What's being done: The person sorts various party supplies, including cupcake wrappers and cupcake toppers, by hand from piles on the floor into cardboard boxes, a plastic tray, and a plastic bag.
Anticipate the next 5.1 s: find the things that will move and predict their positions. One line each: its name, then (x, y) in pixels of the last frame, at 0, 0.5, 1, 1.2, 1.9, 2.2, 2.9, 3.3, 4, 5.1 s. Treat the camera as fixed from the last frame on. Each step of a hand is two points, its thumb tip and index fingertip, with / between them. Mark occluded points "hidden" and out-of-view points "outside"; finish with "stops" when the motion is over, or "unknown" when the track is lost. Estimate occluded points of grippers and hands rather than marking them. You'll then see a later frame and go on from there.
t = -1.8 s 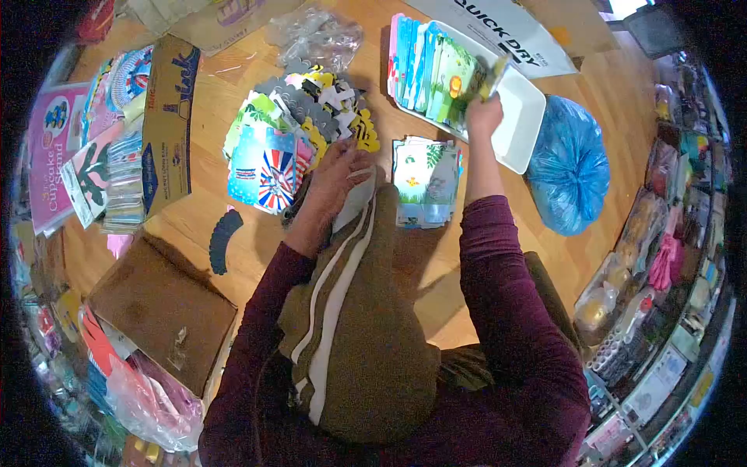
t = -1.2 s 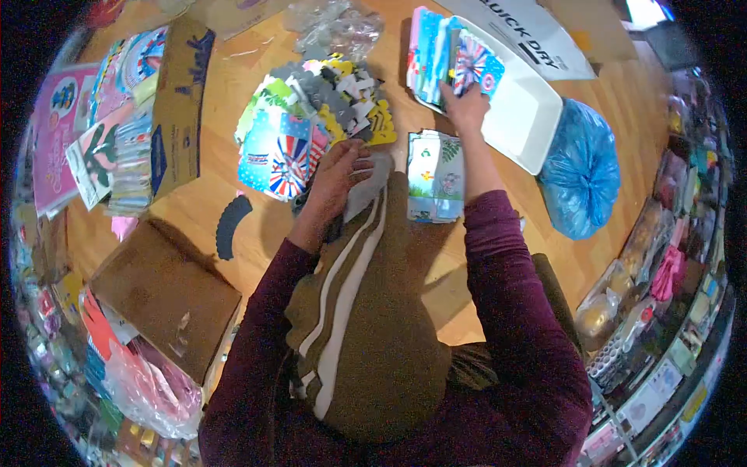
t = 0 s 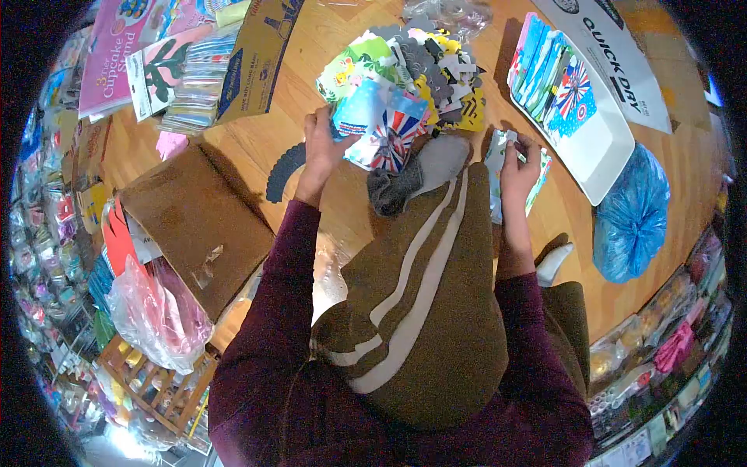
blue starburst Captain America popcorn box: (381, 124) (342, 69) (405, 93) (401, 93) (391, 78) (409, 87) (369, 67) (398, 86) (375, 68) (400, 84)
blue star-patterned Captain America gift box: (383, 126) (351, 75) (418, 92) (448, 92) (467, 101) (475, 105) (458, 106) (451, 103) (454, 85) (530, 182)
left hand: (355, 137)/(331, 106) (319, 101)/(323, 87) (364, 108)/(370, 95) (361, 106)/(364, 92) (346, 94)/(353, 80) (363, 98)/(372, 84) (332, 96)/(348, 88) (357, 99)/(378, 89) (353, 97)/(372, 80) (372, 115)/(379, 93)
right hand: (509, 144)/(520, 137) (503, 153)/(504, 150) (472, 109)/(465, 97) (463, 114)/(455, 108) (496, 118)/(503, 116) (494, 118)/(499, 112) (502, 116)/(494, 111) (490, 116)/(483, 108) (491, 115)/(485, 110) (541, 207)/(540, 204)

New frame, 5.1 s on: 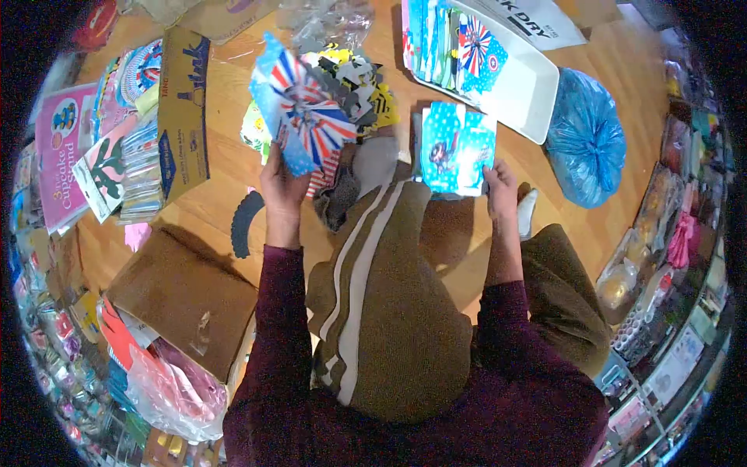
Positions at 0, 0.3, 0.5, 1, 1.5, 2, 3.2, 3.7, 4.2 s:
blue starburst Captain America popcorn box: (301, 111) (335, 105) (365, 110) (413, 146) (525, 83) (477, 47) (474, 58) stops
blue star-patterned Captain America gift box: (458, 148) (447, 152) (443, 143) stops
red-striped Captain America gift box: (326, 173) (326, 173) (326, 173) (326, 173) (326, 173) (326, 173) (325, 159) (328, 162) (335, 124)
left hand: (287, 148)/(288, 126) (292, 140)/(306, 124) (319, 137)/(326, 122) (363, 128)/(376, 120) (335, 139)/(360, 136) (318, 143)/(339, 140) (305, 166)/(293, 151) (305, 161)/(302, 149) (303, 125)/(303, 113)
right hand: (484, 166)/(482, 164) (470, 169)/(473, 167) (482, 159)/(489, 154) (457, 116)/(444, 103) (523, 94)/(530, 91) (452, 69)/(471, 72) (423, 132)/(425, 127) (410, 134)/(411, 128) (368, 120)/(364, 113)

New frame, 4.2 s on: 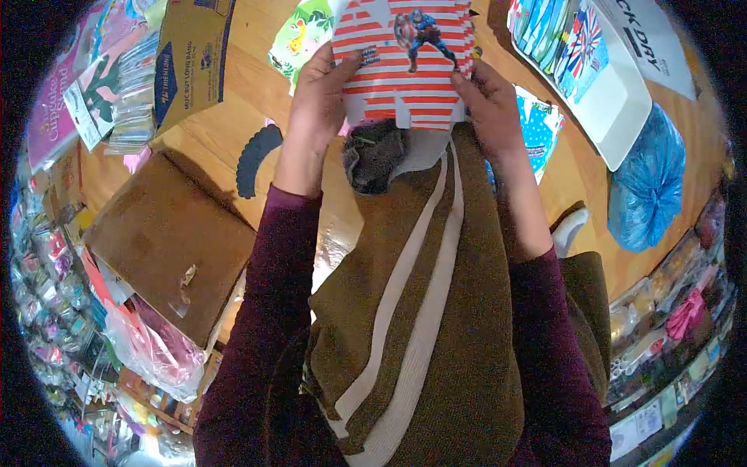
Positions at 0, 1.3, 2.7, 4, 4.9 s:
red-striped Captain America gift box: (405, 67) (436, 70) (520, 138) stops
pink star-patterned gift box: (350, 60) (350, 60) (355, 84) (377, 93) (400, 73)
left hand: (357, 56)/(361, 41) (372, 83)/(368, 63) (322, 79)/(316, 68) (332, 98)/(320, 87) (319, 50)/(325, 57)
right hand: (453, 76)/(447, 65) (488, 82)/(486, 70) (549, 152)/(563, 151) (406, 117)/(410, 111) (461, 75)/(454, 66)

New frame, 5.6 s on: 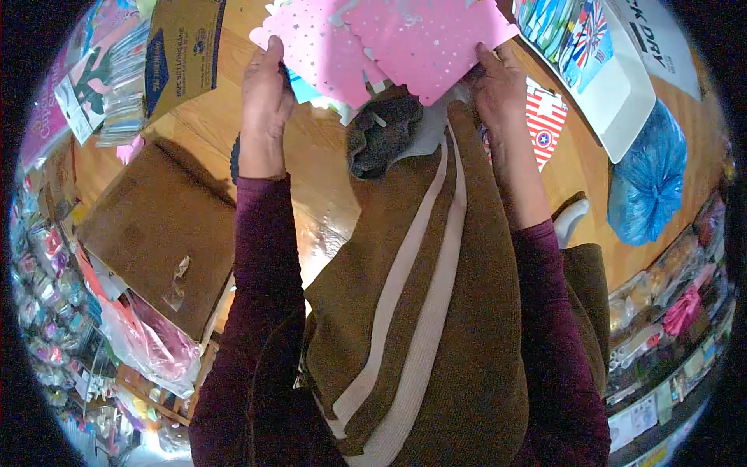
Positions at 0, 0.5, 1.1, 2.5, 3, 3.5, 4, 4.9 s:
pink star-patterned gift box: (426, 41) (427, 35) (430, 41) (451, 30) (427, 28) (518, 40) (529, 141) (516, 147)
pink scalloped popcorn box: (315, 47) (307, 44) (293, 48) (332, 78) (287, 96) (291, 94) (309, 88) (416, 59)
left hand: (277, 38)/(292, 31) (259, 39)/(276, 32) (236, 44)/(251, 30) (285, 64)/(295, 51) (249, 98)/(264, 82) (251, 97)/(266, 80) (271, 88)/(282, 70) (378, 65)/(376, 46)
right hand: (479, 46)/(476, 30) (485, 47)/(486, 45) (482, 55)/(480, 51) (385, 90)/(385, 82) (503, 24)/(524, 21) (586, 77)/(586, 69) (571, 128)/(569, 121) (512, 81)/(516, 67)

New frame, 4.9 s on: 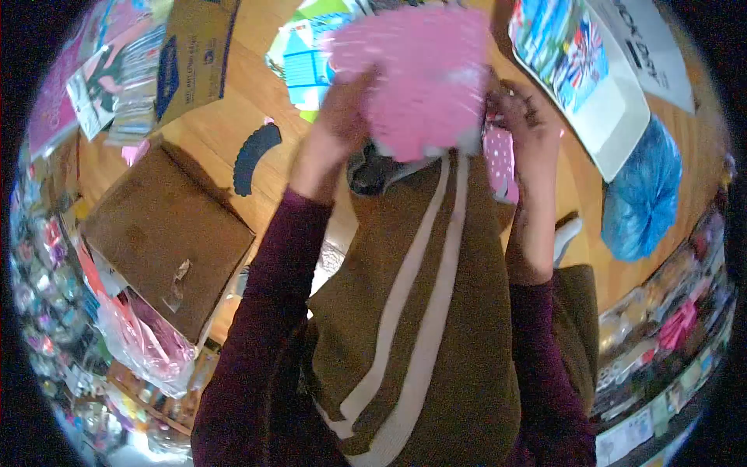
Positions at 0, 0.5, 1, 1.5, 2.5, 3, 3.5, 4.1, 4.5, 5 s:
pink scalloped popcorn box: (414, 82) (566, 100) (562, 98) (541, 63) (425, 74) (340, 57) (263, 53) (285, 81) (325, 89) (356, 88)
blue puppy house gift box: (309, 68) (309, 63) (311, 60) (358, 39) outside (530, 158) (523, 152) (532, 146) stops
pale green jungle-print popcorn box: (382, 67) (382, 67) (382, 67) (382, 67) (382, 67) (382, 67) (382, 67) (363, 73) (396, 78) (406, 121)
left hand: (378, 87)/(377, 68) (318, 79)/(284, 69) (323, 85)/(273, 70) (320, 53)/(310, 25) (379, 77)/(379, 56) (287, 65)/(299, 46) (222, 78)/(233, 60) (259, 89)/(271, 73) (289, 83)/(297, 70) (317, 67)/(315, 45)
right hand: (504, 103)/(509, 89) (578, 131)/(585, 115) (578, 128)/(583, 118) (559, 106)/(566, 84) (468, 100)/(474, 78) (552, 181)/(544, 187) (539, 175)/(546, 173) (406, 87)/(427, 60) (422, 87)/(433, 71) (443, 66)/(437, 61)

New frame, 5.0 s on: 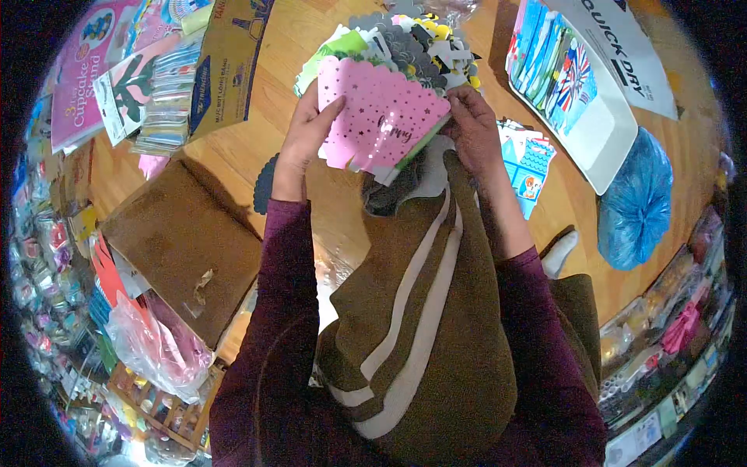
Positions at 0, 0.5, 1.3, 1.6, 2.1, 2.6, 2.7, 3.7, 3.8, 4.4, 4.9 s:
pink scalloped popcorn box: (377, 119) (374, 140) (291, 87) (310, 93) (305, 105) (301, 122) (317, 124) (371, 112) (374, 113) (362, 100) (362, 103)
pale green jungle-print popcorn box: (418, 148) (385, 143) (318, 83) (335, 96) (328, 112) hidden hidden hidden hidden hidden hidden
green giraffe gift box: (342, 48) (342, 48) (342, 48) (363, 74) (347, 86) (466, 82) (461, 84) (449, 121) (464, 123) (556, 186) (573, 207)
left hand: (345, 99)/(342, 79) (344, 124)/(336, 99) (267, 99)/(277, 85) (286, 101)/(298, 88) (288, 113)/(299, 96) (290, 113)/(310, 87) (303, 109)/(328, 83) (340, 100)/(350, 84) (343, 99)/(354, 83) (329, 100)/(346, 86) (329, 102)/(346, 88)
right hand: (450, 101)/(445, 97) (417, 111)/(416, 100) (403, 93)/(419, 79) (384, 98)/(398, 74) (358, 132)/(364, 106) (478, 133)/(482, 116) (477, 135)/(480, 117) (516, 92)/(507, 77) (483, 93)/(480, 74) (555, 211)/(565, 205) (569, 208)/(575, 194)

